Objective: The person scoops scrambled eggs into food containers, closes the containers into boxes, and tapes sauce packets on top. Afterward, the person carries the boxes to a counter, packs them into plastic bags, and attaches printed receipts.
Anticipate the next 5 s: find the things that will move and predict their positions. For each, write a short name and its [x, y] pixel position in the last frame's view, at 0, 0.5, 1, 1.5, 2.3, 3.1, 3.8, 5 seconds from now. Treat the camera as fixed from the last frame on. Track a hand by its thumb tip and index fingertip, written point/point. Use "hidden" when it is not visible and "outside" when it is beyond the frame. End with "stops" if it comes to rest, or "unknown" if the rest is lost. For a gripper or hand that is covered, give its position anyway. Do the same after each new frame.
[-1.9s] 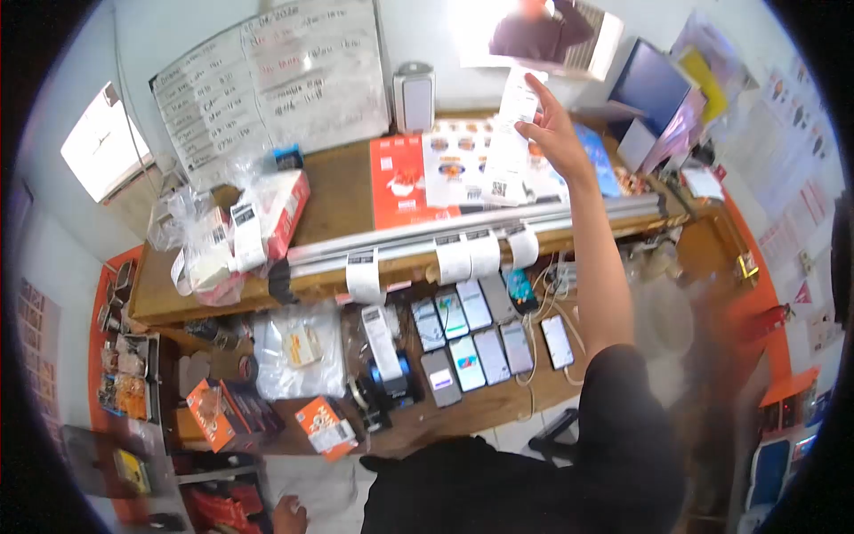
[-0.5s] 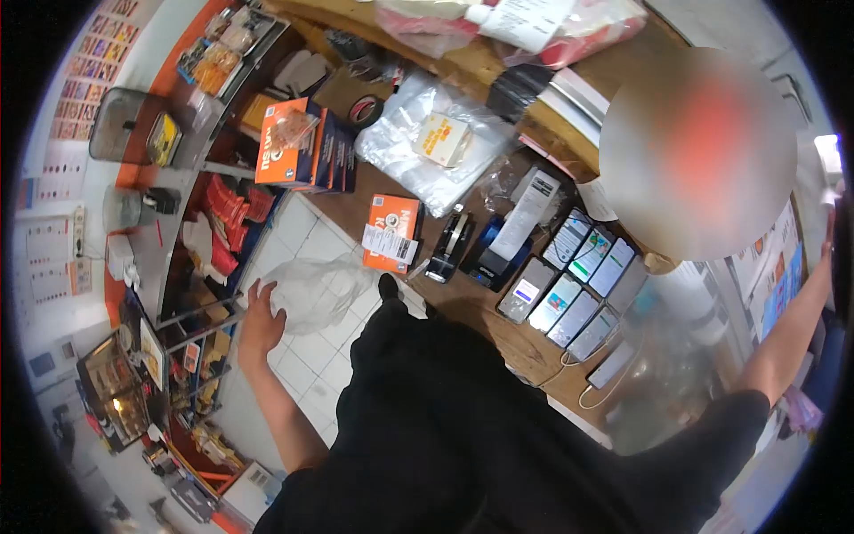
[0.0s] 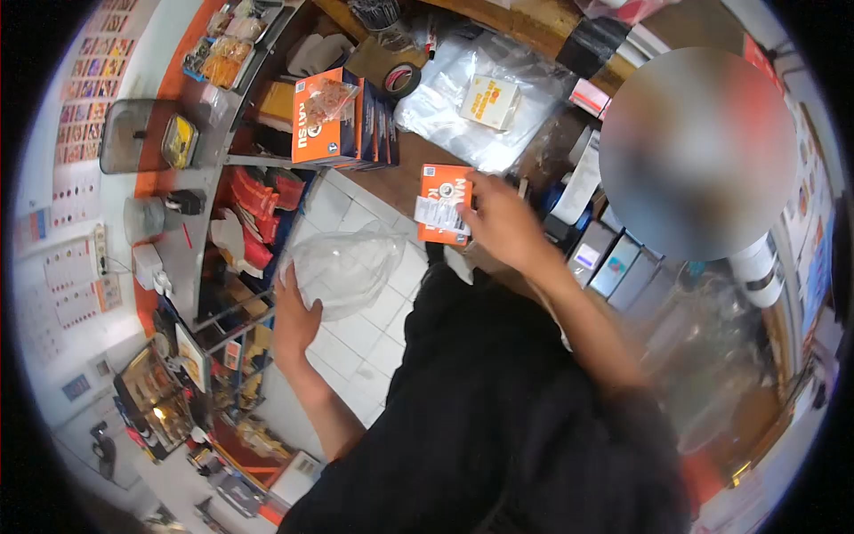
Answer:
orange and navy katsu box: [444, 204] [435, 181] [479, 203] [430, 222] [432, 214] [421, 211] [402, 196] [402, 196]
small clear plastic bag: [344, 271] [327, 264] [400, 224] [461, 208] [432, 205] [419, 203] [412, 212] [420, 210]
small white box with yellow lettering: [490, 101] [490, 101] [490, 101] [490, 101] [490, 101] [490, 101] [482, 98] [439, 175]
left hand: [314, 301]/[288, 259] [289, 299]/[275, 254] [362, 259]/[362, 194] [373, 221]/[382, 179] [353, 199]/[369, 158] [355, 200]/[365, 154] [332, 212]/[346, 175] [353, 226]/[355, 163]
right hand: [463, 204]/[472, 171] [402, 191]/[444, 150] [418, 245]/[512, 164] [411, 248]/[435, 193] [412, 217]/[409, 186] [409, 212]/[401, 182] [478, 115]/[481, 60] [401, 184]/[457, 155]

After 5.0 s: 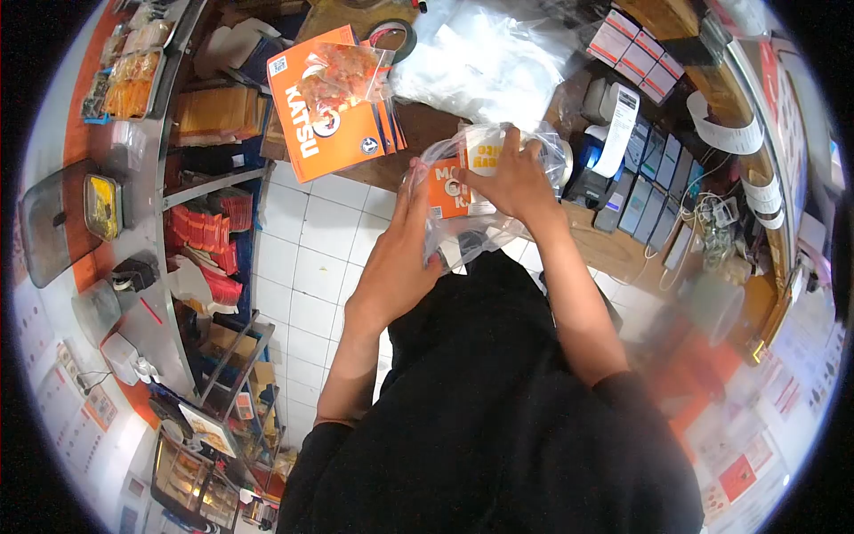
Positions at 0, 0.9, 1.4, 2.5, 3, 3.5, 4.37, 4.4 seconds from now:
small clear plastic bag: [480, 200] [469, 206] [465, 205] [500, 172] [500, 172] [500, 172] [467, 169] [458, 169]
small white box with yellow lettering: [488, 152] [481, 179] stops
pack of clear plastic bags: [480, 64] [473, 66] [475, 60] [502, 62] [523, 74] [528, 67] [506, 67] [506, 67]
left hand: [436, 249]/[422, 163] [421, 253]/[420, 183] [407, 230]/[401, 166] [548, 30]/[551, 13] [544, 38]/[544, 28] [559, 45]/[551, 35] [446, 212]/[455, 181] [439, 214]/[448, 182]
right hand: [461, 175]/[514, 127] [507, 61]/[508, 43] [516, 26]/[520, 6] [572, 77]/[574, 73] [631, 159]/[632, 163] [645, 180]/[642, 171] [487, 196]/[478, 188] [470, 197]/[462, 190]

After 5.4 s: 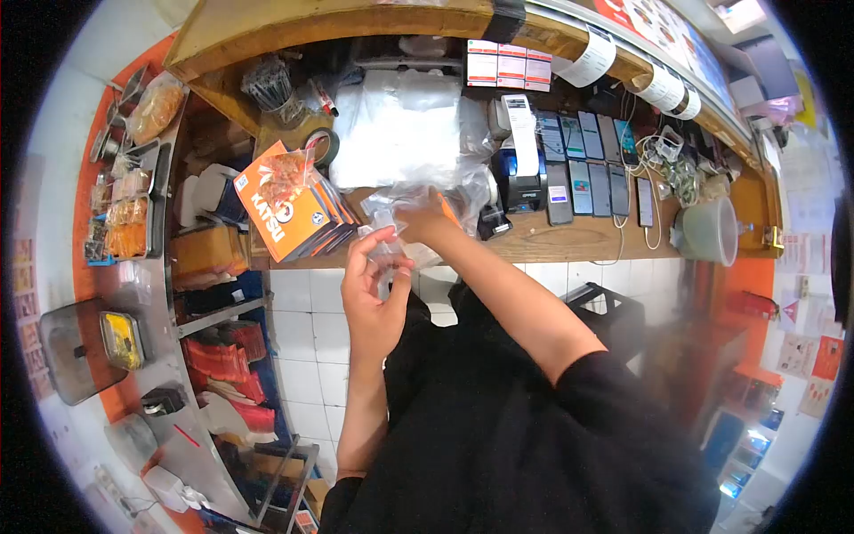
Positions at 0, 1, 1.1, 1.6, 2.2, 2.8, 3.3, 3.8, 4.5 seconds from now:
small clear plastic bag: [414, 220] [429, 229] [433, 234] [400, 216] [423, 229] [429, 220] [429, 209] [426, 216] [424, 228]
long printed receipt strip: [522, 133] [522, 133] [522, 133] [522, 133] [522, 133] [493, 151] [495, 126] stops
left hand: [408, 267]/[388, 228] [395, 251]/[381, 237] [401, 248]/[372, 224] [426, 238]/[392, 209] [442, 207]/[427, 191] [452, 211]/[436, 203] [440, 209]/[434, 199] [430, 221]/[431, 211] [426, 224]/[425, 213]
right hand: [407, 235]/[407, 224] [513, 232]/[521, 216] [519, 241]/[514, 222] [438, 231]/[427, 196] [468, 218]/[434, 202] [489, 135]/[483, 131] [566, 205]/[559, 194] [542, 121]/[542, 111] [436, 209]/[429, 201]

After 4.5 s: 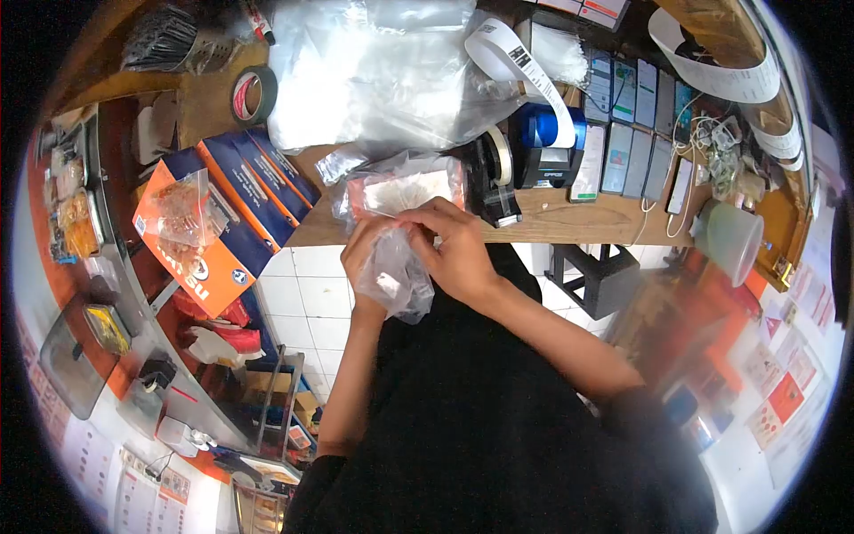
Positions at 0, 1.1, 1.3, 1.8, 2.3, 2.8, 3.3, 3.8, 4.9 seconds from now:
small clear plastic bag: [398, 234] [409, 235] [416, 225] [426, 207] [422, 210] [410, 204] [420, 203] [417, 208] [419, 213]
white zip tie: [414, 227] hidden hidden [449, 270] [456, 274] [426, 252] [440, 258] [440, 258] hidden
left hand: [400, 237]/[399, 219] [403, 258]/[395, 235] [417, 256]/[401, 237] [424, 250]/[422, 244] [423, 253]/[420, 249] [417, 245]/[417, 237] [413, 234]/[401, 224] [392, 245]/[385, 241] [363, 117]/[369, 94]
right hand: [414, 224]/[405, 211] [413, 258]/[412, 232] [428, 252]/[429, 234] [442, 246]/[441, 233] [437, 250]/[439, 232] [432, 244]/[434, 232] [496, 178]/[488, 164] [520, 8]/outside [378, 7]/outside

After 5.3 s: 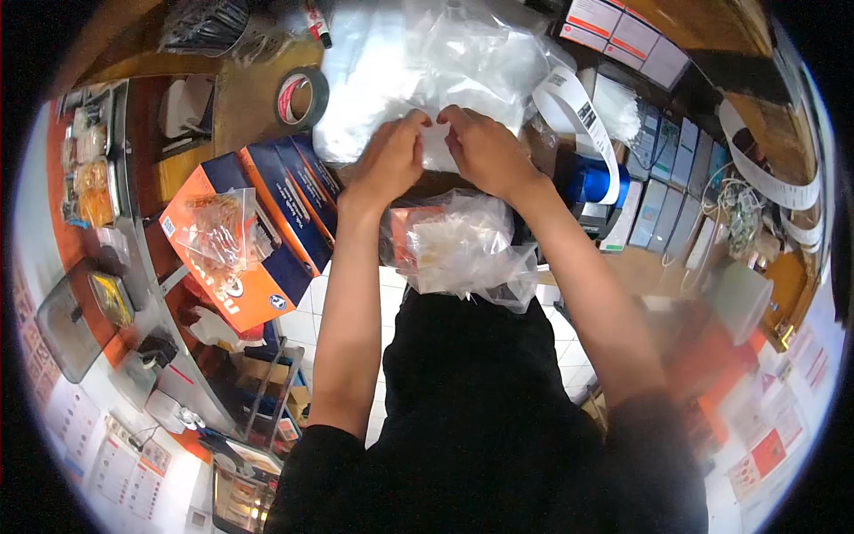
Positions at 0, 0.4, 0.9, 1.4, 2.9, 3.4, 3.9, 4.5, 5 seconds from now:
large clear plastic bag: [432, 113] [432, 116] [443, 158] outside hidden hidden hidden [691, 327] [689, 314]
left hand: [420, 145]/[425, 132] [417, 120]/[414, 115] [435, 168]/[419, 177] unknown
right hand: [455, 137]/[447, 125] [471, 152]/[463, 142] [472, 162]/[463, 131] [639, 303]/[609, 288] unknown

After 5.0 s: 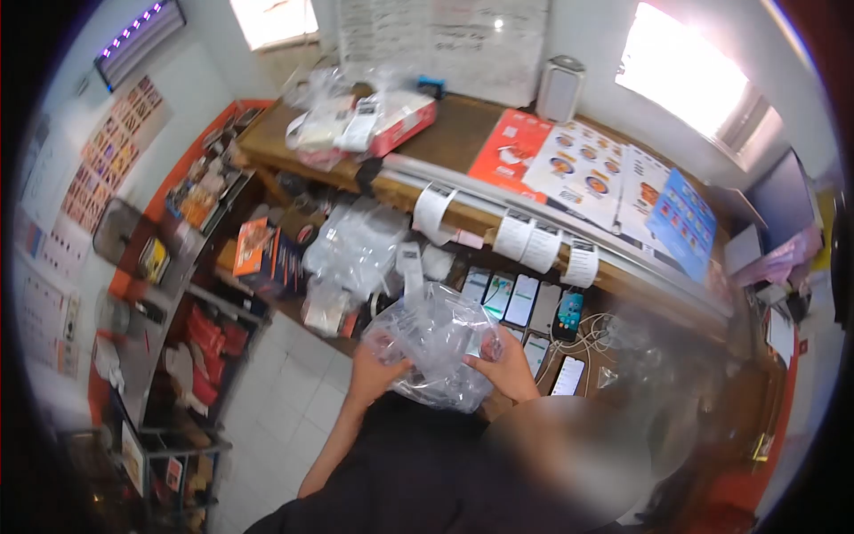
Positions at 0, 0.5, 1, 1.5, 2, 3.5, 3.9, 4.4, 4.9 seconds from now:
large clear plastic bag: [432, 340] [424, 360] [452, 335] [398, 370] [334, 254] stops
left hand: [402, 355]/[391, 334] [352, 355]/[338, 319] [391, 339]/[391, 297] [319, 349]/[317, 335] [279, 229]/[274, 212] [328, 375]/[326, 361] [342, 385]/[335, 368] [347, 384]/[343, 369] [349, 377]/[341, 359]
right hand: [472, 351]/[480, 334] [492, 342]/[490, 337] [442, 340]/[445, 329] [415, 376]/[419, 362] [347, 369]/[332, 354] [518, 351]/[526, 330] [646, 228]/[630, 210] [691, 139]/[671, 132] [715, 127]/[688, 129]

